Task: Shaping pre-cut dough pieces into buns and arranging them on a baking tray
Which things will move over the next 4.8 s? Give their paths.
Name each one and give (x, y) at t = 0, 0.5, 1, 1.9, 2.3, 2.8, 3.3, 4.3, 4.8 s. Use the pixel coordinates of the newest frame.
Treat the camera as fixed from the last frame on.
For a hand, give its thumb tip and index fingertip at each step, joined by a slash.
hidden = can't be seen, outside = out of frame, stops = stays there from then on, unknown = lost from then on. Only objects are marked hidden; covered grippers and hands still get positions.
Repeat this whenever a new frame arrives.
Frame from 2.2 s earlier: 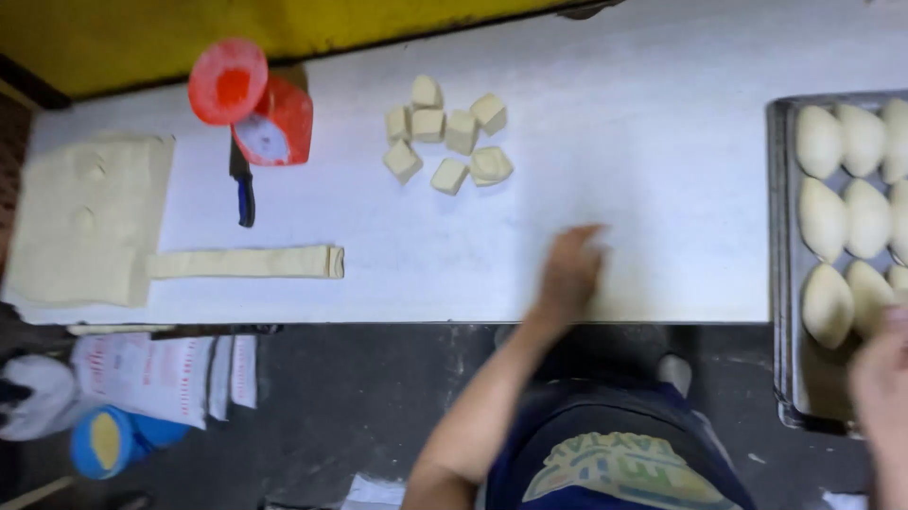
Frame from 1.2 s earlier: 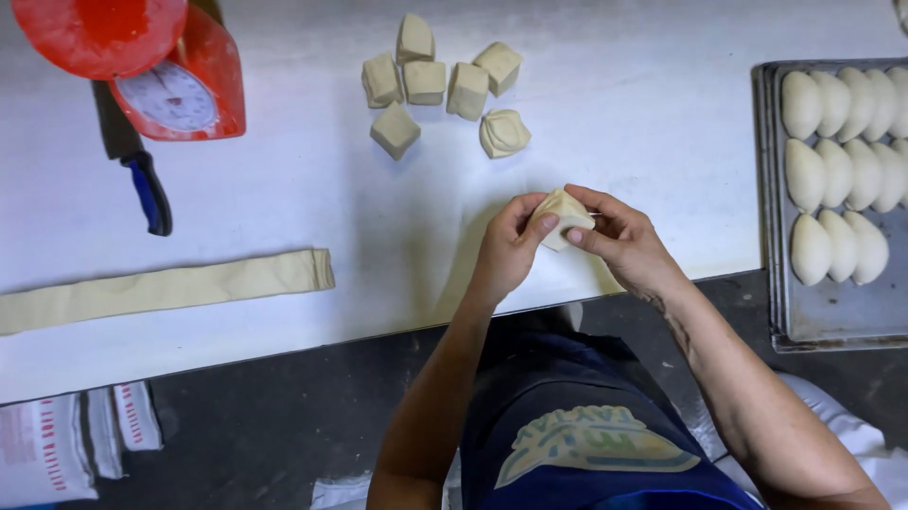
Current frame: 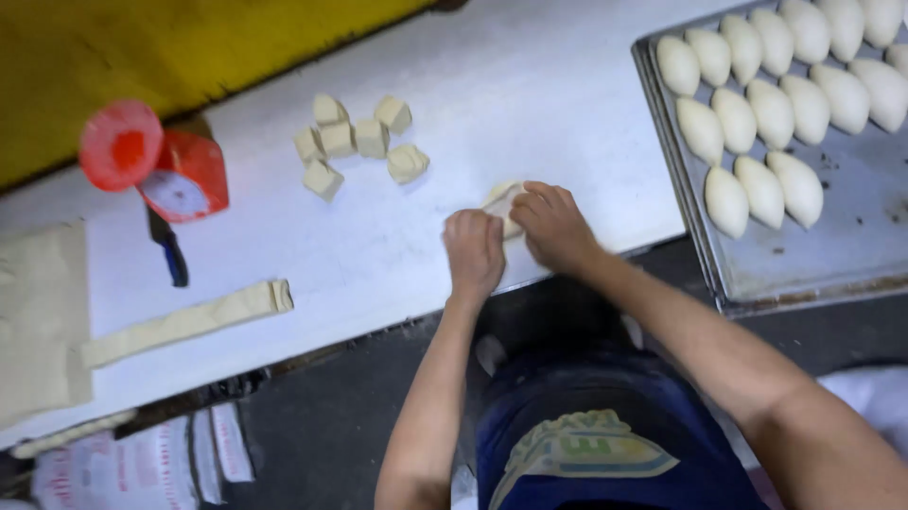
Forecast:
pale dough piece: (504, 207) (505, 220) (496, 220) (505, 221) (490, 220) (484, 210) (494, 218) hidden hidden
left hand: (496, 220)/(495, 230) (500, 263)/(464, 228) (513, 253)/(479, 209) (488, 200)/(490, 200) (492, 237)/(479, 192) (501, 228)/(490, 214) (503, 233)/(494, 216) (504, 240)/(494, 194) (509, 226)/(502, 187)
right hand: (529, 224)/(512, 216) (528, 201)/(522, 191) (518, 242)/(509, 222) (500, 215)/(497, 201) (479, 179)/(494, 189) (484, 177)/(499, 198) (493, 164)/(503, 202) (482, 189)/(483, 204) (502, 179)/(516, 194)

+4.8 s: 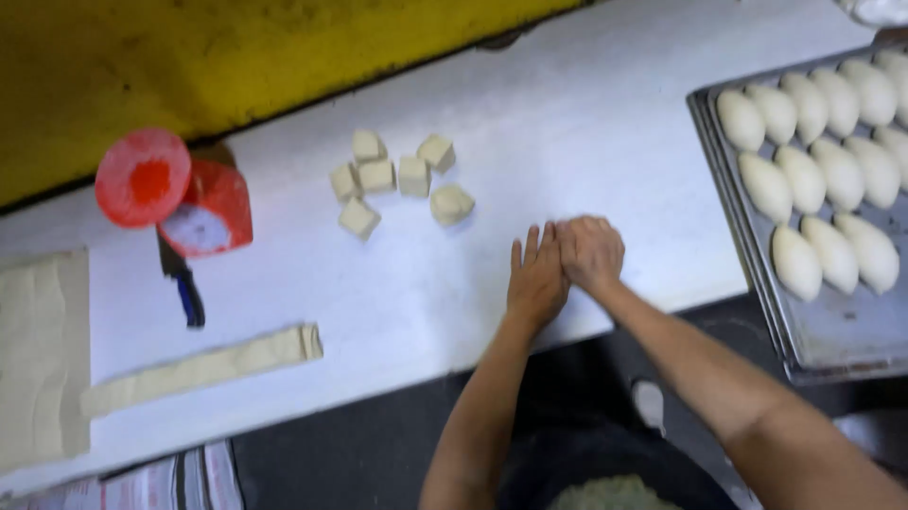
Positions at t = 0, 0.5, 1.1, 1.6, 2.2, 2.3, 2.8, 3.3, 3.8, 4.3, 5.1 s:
pale dough piece: hidden hidden hidden hidden (558, 291) (573, 275) hidden hidden hidden hidden (780, 240)
left hand: (565, 273)/(558, 232) (552, 252)/(547, 217) (556, 251)/(549, 215) (553, 252)/(549, 216) (561, 299)/(550, 259) (570, 279)/(550, 244) (580, 226)/(568, 189) (572, 249)/(559, 224) (575, 231)/(568, 209) (579, 213)/(578, 204) (527, 256)/(519, 242)
right hand: (560, 225)/(572, 239) (550, 210)/(563, 229) (549, 206)/(562, 221) (552, 204)/(566, 220) (554, 269)/(553, 243) (592, 236)/(562, 236) (577, 213)/(562, 185) (557, 270)/(549, 221) (573, 240)/(569, 213) (579, 216)/(569, 206) (778, 260)/(767, 220)

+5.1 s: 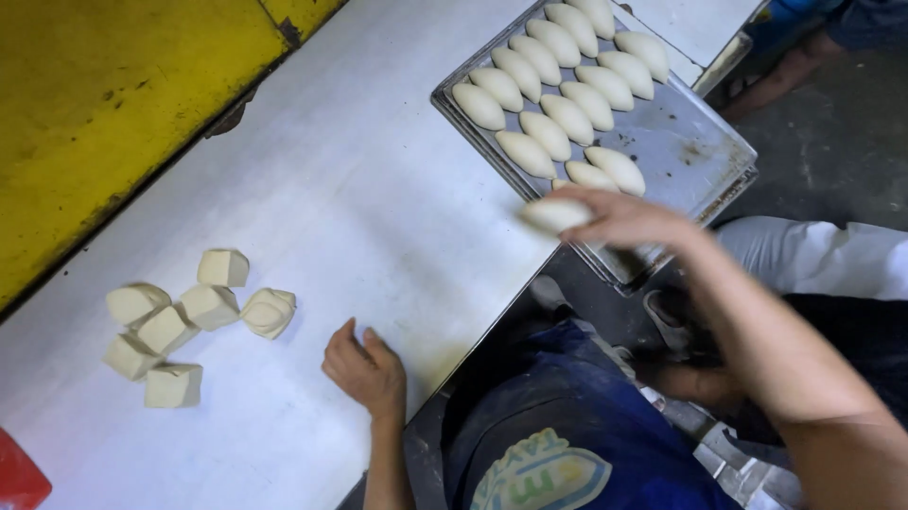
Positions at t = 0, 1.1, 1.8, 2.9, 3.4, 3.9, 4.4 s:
pale dough piece: (556, 215) hidden hidden hidden hidden hidden (610, 165)
pale dough piece: (173, 385) (173, 385) (337, 379) (371, 363) (389, 371) (393, 308) (391, 314)
left hand: (368, 331)/(355, 322) (367, 324)/(349, 315) (381, 369)/(330, 366) (322, 348)/(371, 334) (328, 364)/(377, 371) (414, 360)/(362, 355) (429, 341)/(383, 318)
right hand: (562, 238)/(541, 199) (482, 224)/(477, 202) (338, 381)/(328, 344) (389, 383)/(382, 349) (402, 352)/(414, 368) (451, 294)/(445, 261) (414, 308)/(405, 302)

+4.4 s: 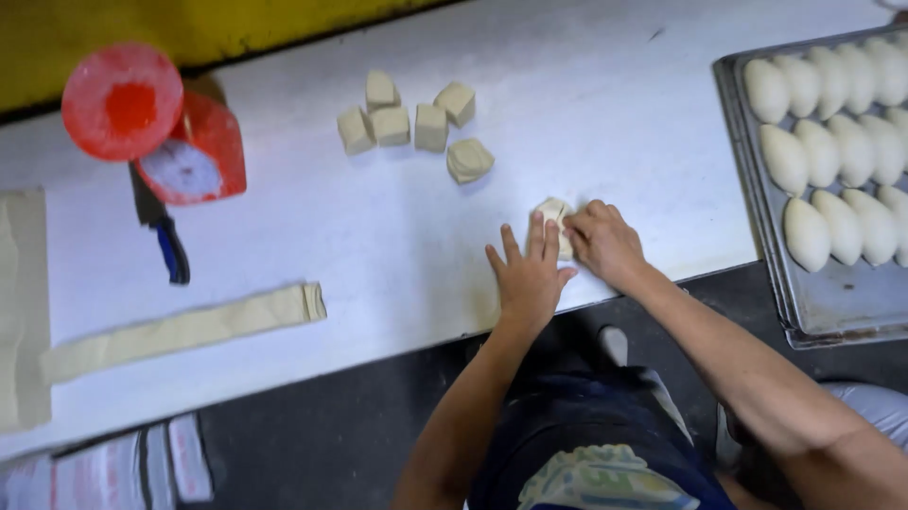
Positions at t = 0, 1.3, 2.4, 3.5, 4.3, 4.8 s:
pale dough piece: (555, 227) hidden (535, 196) (545, 212) hidden hidden
left hand: (572, 271)/(550, 224) (543, 251)/(538, 212) (543, 219)/(534, 200) (552, 232)/(544, 212) (554, 222)/(547, 181) (555, 228)/(551, 187)
right hand: (571, 237)/(566, 227) (546, 196)/(554, 211) (539, 157)/(551, 184) (554, 159)/(555, 199) (552, 168)/(563, 183) (552, 183)/(564, 196)

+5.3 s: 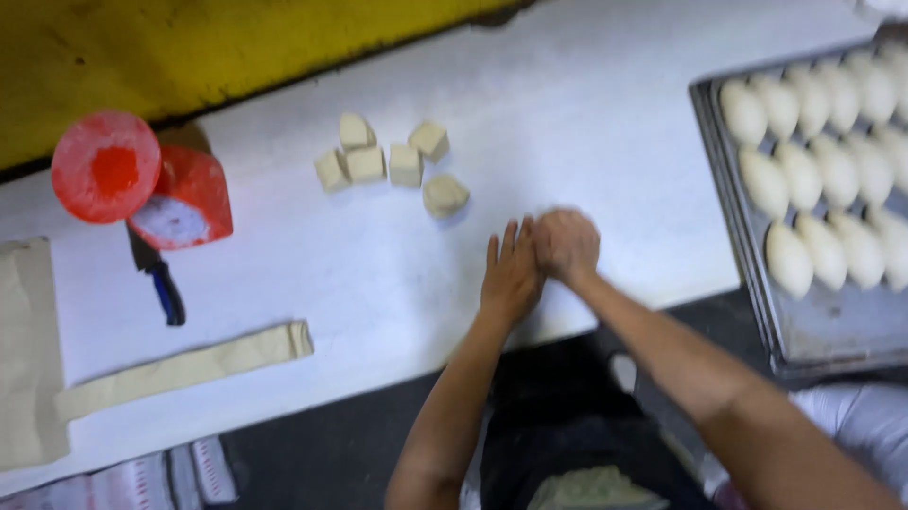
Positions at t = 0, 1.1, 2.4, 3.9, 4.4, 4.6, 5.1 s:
pale dough piece: hidden hidden hidden (555, 255) (582, 289) (862, 250) outside
left hand: (545, 265)/(533, 230) (545, 286)/(538, 251) (554, 182)/(527, 151) (511, 211)/(505, 186) (483, 257)/(481, 239) (547, 269)/(536, 250) (576, 266)/(567, 248)
right hand: (534, 224)/(548, 233) (536, 245)/(552, 255) (556, 182)/(546, 152) (581, 203)/(558, 190) (593, 314)/(571, 276) (839, 280)/(848, 232) outside

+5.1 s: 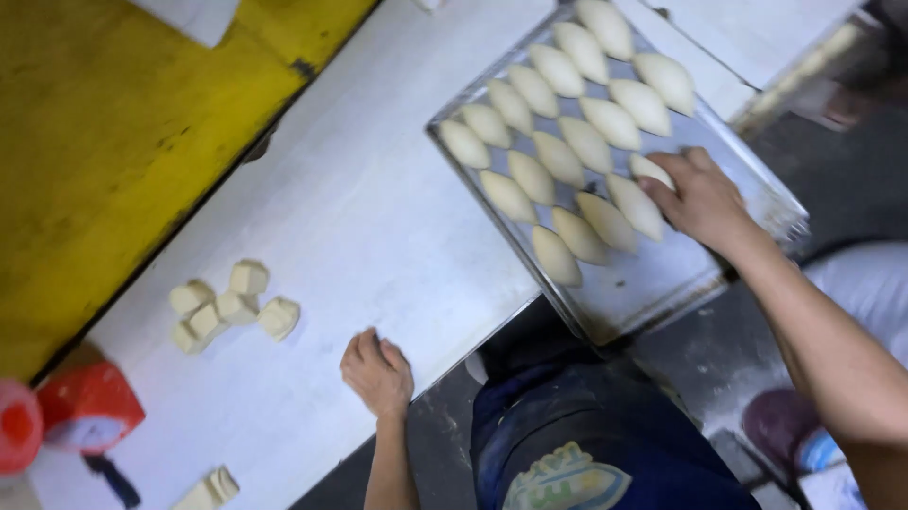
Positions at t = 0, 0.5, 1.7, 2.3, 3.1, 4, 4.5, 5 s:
pale dough piece: (651, 173) hidden hidden hidden hidden (489, 288) hidden hidden
layered pale dough piece: (278, 317) (278, 317) (335, 354) (382, 375) (368, 338) (356, 341) (387, 330) (378, 346)
left hand: (383, 341)/(371, 329) (374, 344)/(359, 337) (293, 359)/(301, 346) (356, 397)/(358, 380) (351, 366)/(344, 368) (372, 388)/(353, 362) (356, 338)/(345, 322) (362, 348)/(354, 343)
right hand: (646, 180)/(645, 156) (381, 312)/(382, 302) (327, 362)/(334, 352) (374, 365)/(367, 349) (371, 337)/(379, 327) (381, 381)/(362, 359) (373, 327)/(373, 310) (321, 320)/(352, 331)

